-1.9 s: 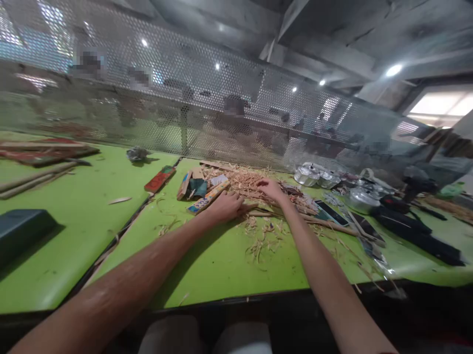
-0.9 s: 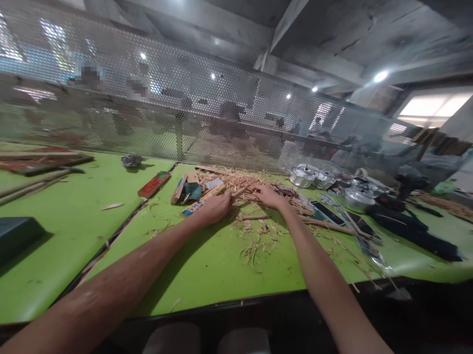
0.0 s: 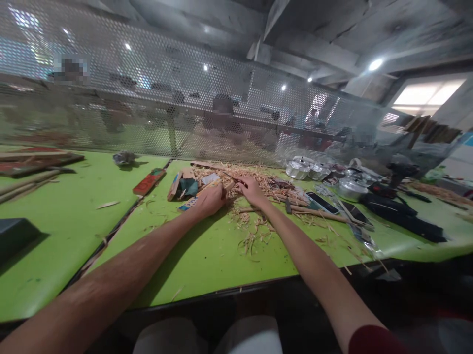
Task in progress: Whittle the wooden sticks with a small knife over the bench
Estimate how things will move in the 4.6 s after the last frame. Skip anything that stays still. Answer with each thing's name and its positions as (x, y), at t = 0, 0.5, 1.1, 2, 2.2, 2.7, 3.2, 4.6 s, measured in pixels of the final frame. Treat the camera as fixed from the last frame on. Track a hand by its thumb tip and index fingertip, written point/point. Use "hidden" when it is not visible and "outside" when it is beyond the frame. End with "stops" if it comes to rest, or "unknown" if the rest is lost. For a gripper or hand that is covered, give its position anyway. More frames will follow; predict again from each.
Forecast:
small dark-handled knife: (236, 179) (237, 179) (239, 181) (238, 185) (237, 185) (245, 180) (240, 181) (246, 181)
right hand: (239, 182)/(232, 176) (240, 183)/(232, 174) (238, 183)/(233, 180) (236, 186)/(231, 183) (238, 186)/(232, 184) (248, 181)/(245, 180) (241, 183)/(236, 179) (246, 181)/(242, 178)

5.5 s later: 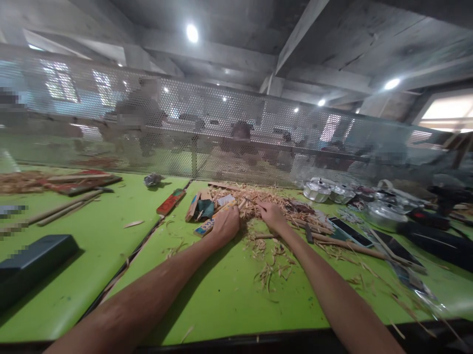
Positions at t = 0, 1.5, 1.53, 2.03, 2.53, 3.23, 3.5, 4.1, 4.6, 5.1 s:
small dark-handled knife: (259, 206) hidden hidden (252, 209) (249, 210) (268, 202) (274, 199) (257, 205) (267, 199) (251, 209)
left hand: (235, 215)/(235, 215) (235, 214)/(234, 216) (236, 214)/(234, 217) (237, 211)/(233, 214) (238, 209)/(234, 214) (239, 209)/(236, 216) (244, 212)/(239, 215) (237, 212)/(236, 214) stops
right hand: (259, 206)/(253, 202) (268, 204)/(266, 205) (269, 203)/(267, 204) (251, 210)/(247, 206) (250, 211)/(245, 207) unknown

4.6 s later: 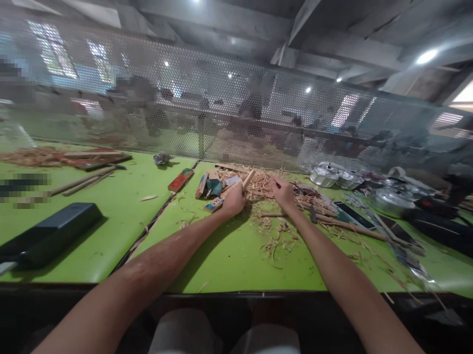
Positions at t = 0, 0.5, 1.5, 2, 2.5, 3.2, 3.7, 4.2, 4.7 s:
short pale wooden stick: (248, 179) (250, 182) (254, 184) (251, 180) (252, 181) (260, 184) (250, 183) (261, 190) (249, 181)
small dark-handled knife: (275, 181) (258, 190) (279, 182) (264, 185) (262, 179) (294, 185) (264, 186) (283, 181) (271, 183)
left hand: (244, 192)/(244, 194) (244, 194)/(243, 195) (249, 192)/(246, 194) (248, 189)/(247, 195) (249, 188)/(247, 196) (256, 193)/(253, 200) (250, 191)/(249, 199) (258, 198)/(255, 207) (252, 190)/(249, 193)
right hand: (271, 180)/(267, 178) (256, 190)/(253, 187) (276, 179)/(271, 178) (262, 185)/(256, 182) (265, 183)/(262, 180) (291, 180)/(289, 186) (262, 185)/(257, 182) (282, 180)/(279, 182) (267, 180)/(261, 179)

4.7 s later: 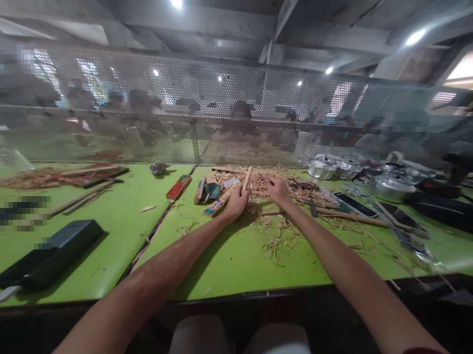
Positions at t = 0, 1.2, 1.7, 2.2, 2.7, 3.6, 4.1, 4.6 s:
small dark-handled knife: (269, 180) (258, 185) (267, 184) (259, 190) (268, 180) (256, 190) (269, 179) (271, 182)
left hand: (250, 189)/(247, 192) (247, 193)/(246, 191) (250, 195)/(248, 195) (253, 193)/(247, 194) (253, 197)/(249, 195) (254, 200)/(246, 196) (256, 206)/(252, 200) (255, 194)/(247, 195)
right hand: (265, 178)/(259, 177) (258, 184)/(257, 182) (261, 183)/(257, 182) (254, 191)/(250, 192) (268, 180)/(266, 180) (253, 192)/(249, 191) (269, 180)/(268, 180) (264, 182)/(259, 182)

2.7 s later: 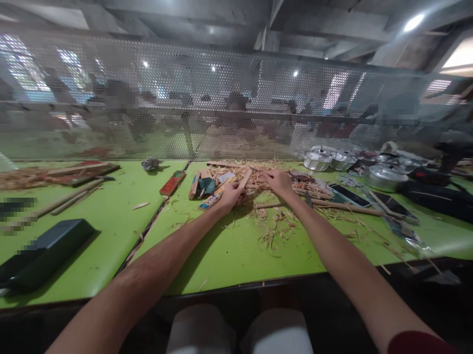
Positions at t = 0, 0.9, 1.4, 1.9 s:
small dark-handled knife: (264, 173) (252, 184) (264, 172) (266, 175)
right hand: (264, 173)/(262, 174) (248, 186)/(244, 185) (265, 174)/(263, 173) (260, 175)/(254, 175)

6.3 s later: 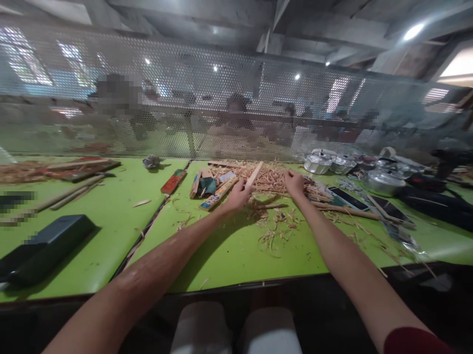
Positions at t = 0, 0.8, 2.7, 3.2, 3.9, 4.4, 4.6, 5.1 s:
short pale wooden stick: hidden (238, 170) hidden (249, 180) (245, 176) (246, 176) (256, 183) (246, 177)
small dark-handled knife: (287, 172) (257, 173) (259, 179) (265, 174) (251, 183) (253, 182) (289, 174) (259, 177)
right hand: (282, 169)/(280, 177) (256, 173)/(252, 178) (251, 179)/(247, 178) (264, 176)/(260, 173) (250, 184)/(245, 182) (254, 181)/(251, 178) (283, 171)/(281, 174) (253, 177)/(248, 176)

